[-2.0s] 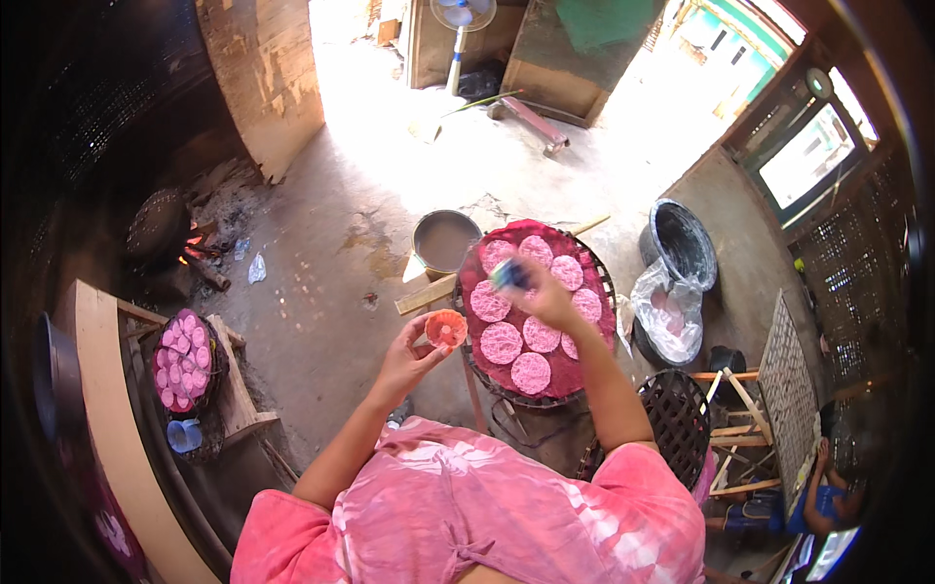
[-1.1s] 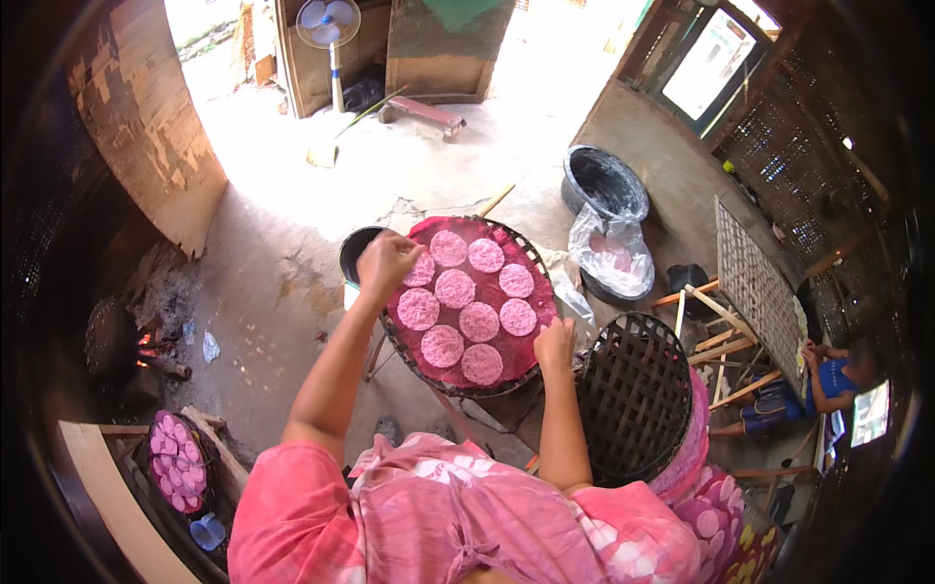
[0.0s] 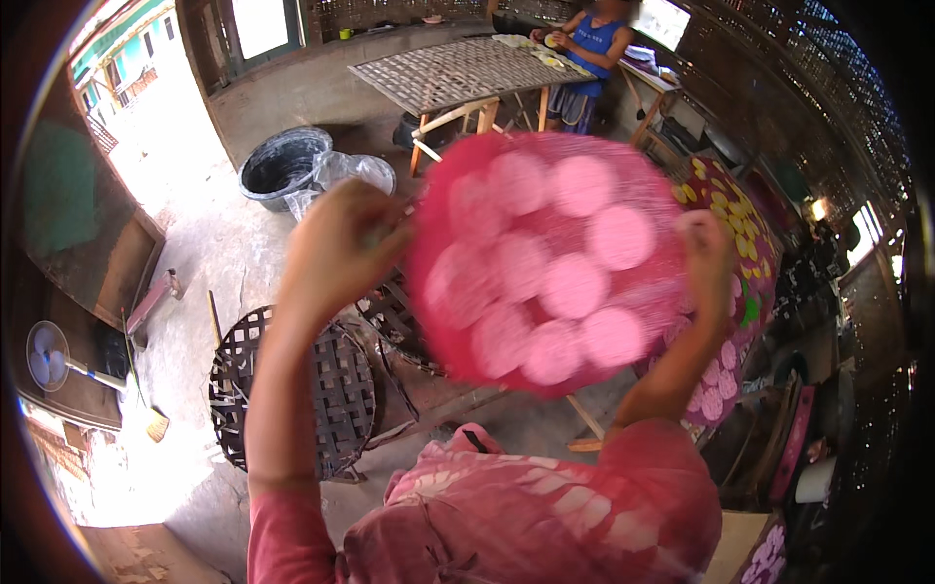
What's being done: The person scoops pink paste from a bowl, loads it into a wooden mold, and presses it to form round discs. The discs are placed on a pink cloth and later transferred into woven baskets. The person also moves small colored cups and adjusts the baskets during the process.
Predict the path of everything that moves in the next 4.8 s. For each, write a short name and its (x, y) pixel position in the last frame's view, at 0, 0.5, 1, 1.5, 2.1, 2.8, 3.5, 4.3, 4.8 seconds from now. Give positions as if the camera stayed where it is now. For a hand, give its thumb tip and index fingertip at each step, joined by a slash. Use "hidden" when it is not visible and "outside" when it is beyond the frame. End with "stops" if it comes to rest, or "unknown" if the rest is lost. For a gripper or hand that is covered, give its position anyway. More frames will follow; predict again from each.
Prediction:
pink cloth with discs: (548, 263) (664, 279) (664, 279) (664, 279) (664, 279) (664, 279) hidden hidden hidden
large woven tray with white ties: (292, 394) (292, 394) (292, 397) (292, 406) (307, 545) (456, 537) outside hidden hidden
stack of woven trays: (397, 318) (397, 318) (416, 300) (402, 253) (488, 232) (448, 260) (216, 403) hidden hidden
stack of colored cups: hidden (391, 407) (370, 492) (359, 494) outside (528, 573) outside outside hidden
left hand: (406, 227)/(387, 217) (404, 362)/(412, 391) (337, 474)/(347, 478) (328, 474)/(336, 475) outside (506, 566)/(476, 549) outside unknown
right hand: (677, 225)/(680, 228) (562, 327)/(551, 333) (529, 283)/(516, 281) (529, 190)/(515, 187) (569, 186)/(557, 180) (522, 199)/(507, 193) (367, 305)/(321, 298) unknown

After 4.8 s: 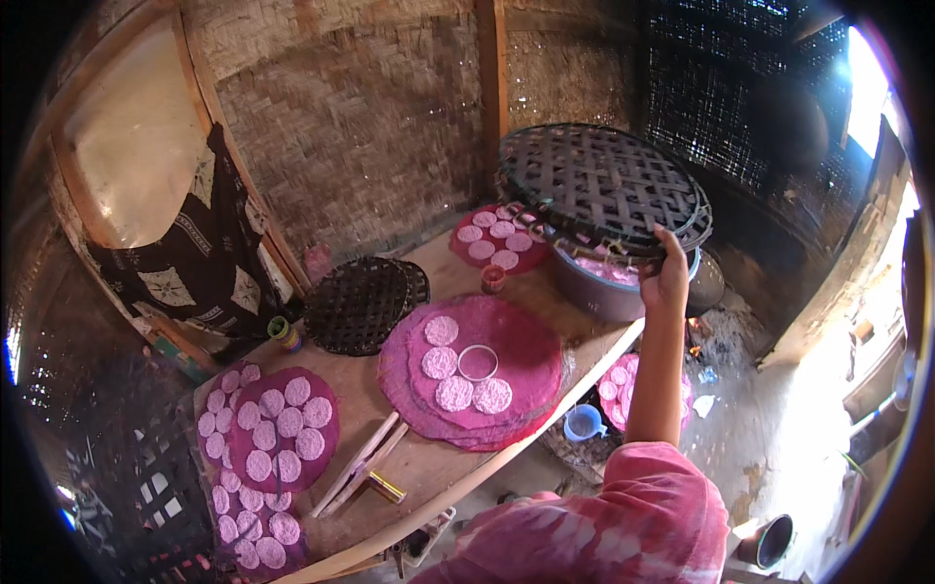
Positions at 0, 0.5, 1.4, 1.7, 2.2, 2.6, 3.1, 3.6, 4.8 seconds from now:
large woven tray with white ties: (124, 467) (149, 425) (207, 385) (203, 430) (226, 354) (281, 271) (315, 235) (304, 225) (359, 302)
stack of woven trays: (602, 190) (610, 253) stops
small dark woven tray: (365, 305) (365, 305) (369, 305) (377, 310) (384, 232) (605, 160) (627, 243) (625, 236) (625, 236)
stack of colored cups: hidden hidden (250, 515) (258, 544) (257, 476) (278, 390) (318, 337) (343, 299) (364, 361)
left hand: (202, 503)/(205, 487) (202, 480)/(205, 465) (210, 505)/(205, 491) (219, 531)/(213, 517) (221, 472)/(227, 455) (241, 380)/(255, 356) (302, 310)/(308, 287) (330, 266)/(349, 281) (343, 354)/(368, 350)
right hand: (658, 233)/(653, 228) (633, 289)/(637, 285) (424, 285)/(428, 293) (416, 280)/(427, 281) (430, 208)/(446, 213) (680, 216)/(687, 224) (678, 257)/(710, 268) (442, 257)/(412, 287) (459, 250)/(460, 253)

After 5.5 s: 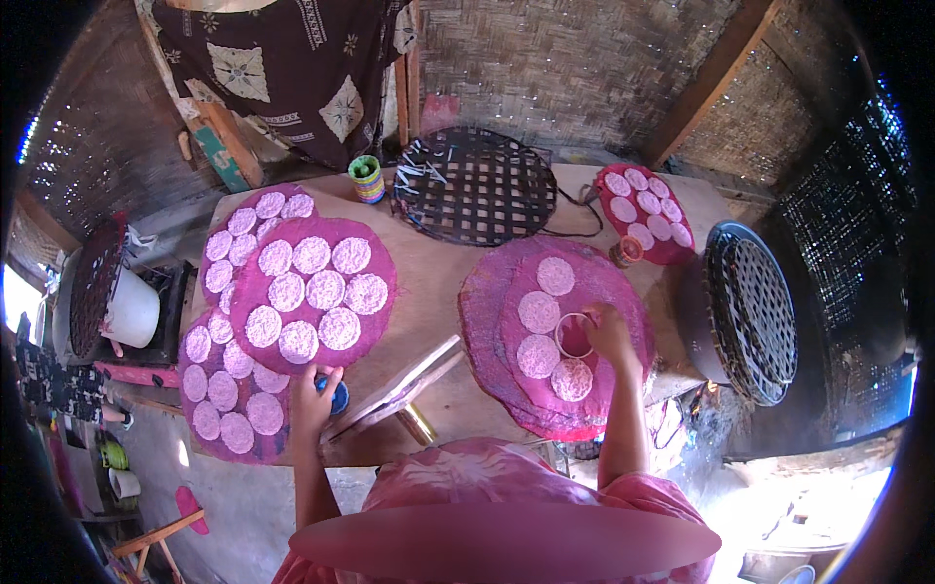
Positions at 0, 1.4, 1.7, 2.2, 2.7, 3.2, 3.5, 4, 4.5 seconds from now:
pink cloth with discs: (313, 293) (323, 296) (319, 297) (320, 260) (474, 178) (472, 187) stops
small green cup: (364, 171) (364, 171) (364, 171) (364, 171) (364, 171) (364, 171) (364, 171) (403, 137) (458, 138)
small blue cup: hidden hidden hidden hidden hidden hidden hidden (399, 150) (414, 165)
small yellow cup: hidden hidden hidden hidden hidden hidden hidden (404, 150) (457, 147)
left hand: (343, 371)/(335, 373) (244, 320)/(233, 318) (242, 320)/(231, 318) (239, 249)/(235, 251) (397, 163)/(392, 162) (411, 220)/(413, 209) (395, 267)/(393, 257) stops
right hand: (586, 316)/(590, 304) (397, 249)/(402, 253) (392, 251)/(398, 254) (399, 204)/(398, 202) (544, 144)/(544, 145) (522, 159)/(528, 157) (399, 169)/(402, 169) (420, 146)/(423, 151) (471, 144)/(475, 146)

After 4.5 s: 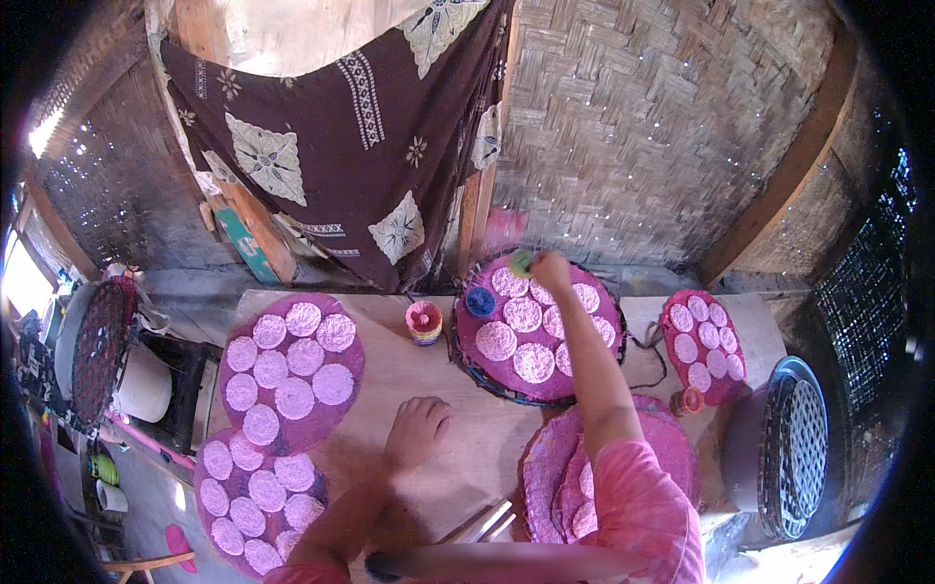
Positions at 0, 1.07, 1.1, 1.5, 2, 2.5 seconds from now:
small dark woven tray: (801, 445) (801, 445) (801, 445) (790, 443) (806, 444) (618, 299)
small green cup: (523, 261) (566, 388) stops
small yellow cup: (519, 269) (567, 271) stops
right hand: (534, 264)/(537, 265) (653, 389)/(659, 377) (693, 397)/(698, 386) (794, 460)/(805, 459) (810, 441)/(819, 442) (615, 341)/(633, 327)

